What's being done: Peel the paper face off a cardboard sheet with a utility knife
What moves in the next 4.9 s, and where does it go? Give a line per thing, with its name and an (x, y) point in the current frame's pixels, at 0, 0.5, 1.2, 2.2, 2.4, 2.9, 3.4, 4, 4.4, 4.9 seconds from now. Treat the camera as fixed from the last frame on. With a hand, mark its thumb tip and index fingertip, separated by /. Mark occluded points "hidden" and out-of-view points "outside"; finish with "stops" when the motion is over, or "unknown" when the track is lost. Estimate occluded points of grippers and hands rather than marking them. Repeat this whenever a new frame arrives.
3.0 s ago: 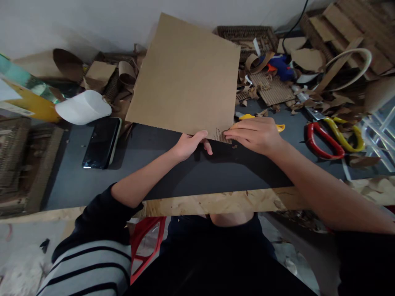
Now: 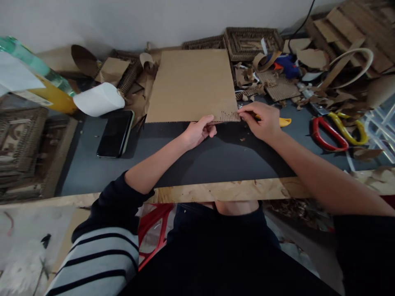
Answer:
large brown cardboard sheet: (193, 84) (190, 72) (186, 77) (186, 72) (187, 71) (188, 70) (188, 63) (189, 73) (192, 76) (198, 77)
yellow utility knife: (270, 120) (270, 120) (268, 106) (261, 117) (261, 117) (260, 117) (259, 117) (260, 113) (262, 111) (259, 121)
left hand: (213, 115)/(215, 121) (217, 122)/(212, 136) (214, 115)/(214, 127) unknown
right hand: (239, 112)/(234, 113) (231, 122)/(226, 125) (252, 106)/(254, 103) (239, 122)/(240, 114) (239, 122)/(240, 114) (239, 122)/(239, 116) (237, 121)/(238, 114) (236, 121)/(238, 111) (244, 111)/(242, 108) (237, 132)/(239, 124)

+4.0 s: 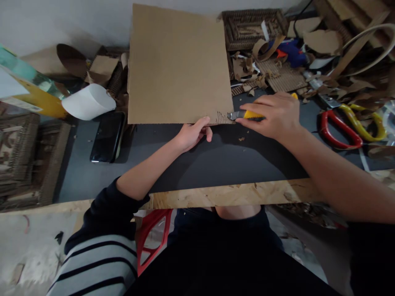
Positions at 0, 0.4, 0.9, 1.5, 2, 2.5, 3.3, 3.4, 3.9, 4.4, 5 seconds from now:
large brown cardboard sheet: (179, 68) (183, 72) (189, 73) (190, 73) (188, 71) (185, 70) (188, 64) (189, 62) (186, 63) (171, 63) (164, 57)
yellow utility knife: (259, 111) (261, 109) (259, 119) (260, 115) (261, 116) (261, 115) (251, 126) (255, 122) (260, 110) (253, 121) (253, 121)
left hand: (209, 118)/(211, 128) (210, 116)/(211, 128) (213, 122)/(209, 131) (212, 121)/(211, 129) (213, 121)/(210, 131) (213, 120)/(209, 131) (217, 123)/(210, 140) (218, 123)/(211, 140) (215, 120)/(212, 138) (212, 115)/(211, 135) (212, 116)/(212, 139)
right hand: (234, 120)/(237, 108) (242, 108)/(241, 104) (236, 131)/(238, 121) (238, 125)/(238, 116) (237, 124)/(236, 116) (234, 124)/(237, 115) (243, 126)/(230, 124) (244, 124)/(231, 121) (238, 115)/(239, 104) (229, 120)/(240, 123) (227, 119)/(239, 125)

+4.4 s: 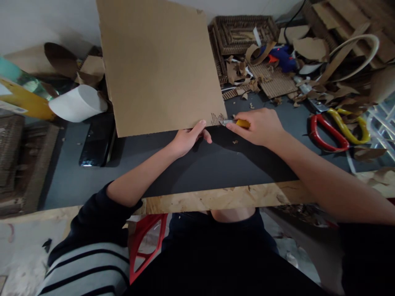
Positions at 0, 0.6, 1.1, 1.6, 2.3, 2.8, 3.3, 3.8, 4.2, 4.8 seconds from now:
large brown cardboard sheet: (164, 66) (157, 59) (156, 58) (158, 64) (164, 60) (163, 59) (163, 56) (169, 57) (178, 74) (179, 77)
yellow utility knife: (246, 124) (246, 124) (247, 123) (244, 124) (250, 121) (241, 130) (237, 128) (248, 121) (245, 130) (248, 131)
left hand: (207, 118)/(206, 137) (207, 119)/(206, 141) (206, 119)/(207, 140) (208, 117)/(206, 139) (212, 122)/(209, 145) (213, 129)/(212, 149) (213, 129)/(212, 150) (213, 124)/(210, 147) (212, 118)/(211, 139) (216, 123)/(211, 145)
right hand: (223, 123)/(235, 125) (221, 122)/(234, 128) (220, 121)/(231, 125) (220, 121)/(232, 125) (225, 123)/(226, 113) (231, 129)/(220, 123) (230, 129)/(224, 124) (229, 122)/(229, 113) (222, 141)/(223, 117) (224, 135)/(223, 123)

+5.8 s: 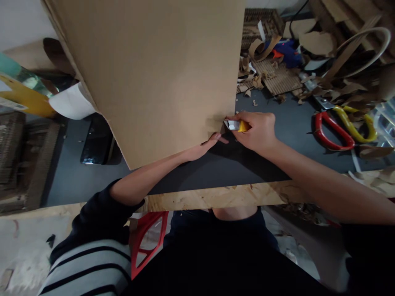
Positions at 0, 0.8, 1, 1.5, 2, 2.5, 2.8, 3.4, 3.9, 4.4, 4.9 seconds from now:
large brown cardboard sheet: (162, 54) (153, 58) (150, 59) (162, 52) (187, 43) (213, 60) (214, 83) (211, 81) (201, 80) (192, 78) (187, 64)
yellow utility knife: (244, 126) (242, 128) (242, 127) (248, 119) (277, 103) (268, 105) (269, 111) (265, 111) (261, 108) (258, 109) (251, 123)
left hand: (222, 134)/(227, 144) (225, 136)/(227, 145) (225, 136)/(226, 141) (222, 132)/(228, 139) (219, 123)/(220, 143) (213, 119)/(216, 135) (212, 118)/(219, 135) (221, 128)/(222, 133) (222, 131)/(222, 133) (222, 126)/(226, 136) (222, 124)/(220, 136)
right hand: (229, 125)/(225, 122) (225, 124)/(228, 125) (227, 124)/(226, 122) (229, 118)/(232, 114) (258, 89)/(259, 104) (252, 97)/(261, 111) (251, 105)/(253, 116) (244, 106)/(248, 114) (238, 103)/(242, 110) (237, 107)/(242, 110) (224, 134)/(231, 125)

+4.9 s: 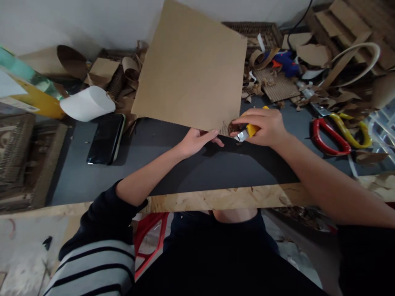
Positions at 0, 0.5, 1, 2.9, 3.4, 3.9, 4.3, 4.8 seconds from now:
large brown cardboard sheet: (193, 72) (192, 69) (196, 59) (199, 80) (197, 65) (195, 88) (178, 89) (176, 86)
yellow utility knife: (252, 128) (245, 132) (242, 132) (257, 115) (266, 113) (283, 81) (247, 137) (248, 136)
left hand: (224, 129)/(222, 139) (224, 127)/(222, 139) (221, 127)/(217, 141) (228, 131)/(223, 134) (214, 119)/(206, 117) (187, 103)/(186, 119) (187, 102)/(193, 115) (194, 104)/(200, 118)
right hand: (225, 137)/(232, 129) (237, 129)/(227, 128) (236, 129)/(226, 128) (234, 114)/(239, 124) (232, 104)/(248, 103) (244, 91)/(241, 97) (218, 136)/(217, 134) (233, 132)/(224, 135)

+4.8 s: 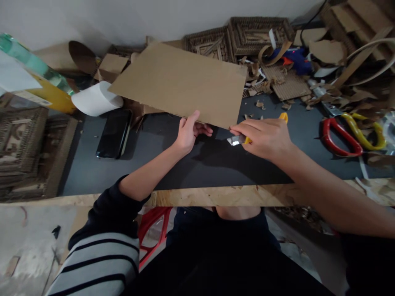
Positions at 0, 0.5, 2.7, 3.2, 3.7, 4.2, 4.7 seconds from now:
large brown cardboard sheet: (185, 82) (182, 78) (181, 73) (182, 72) (183, 74) (196, 85) (197, 84)
left hand: (202, 100)/(207, 116) (203, 104)/(205, 119) (206, 104)/(204, 118) (205, 103)/(203, 119) (207, 106)/(203, 121) (203, 107)/(198, 119) (203, 104)/(197, 117)

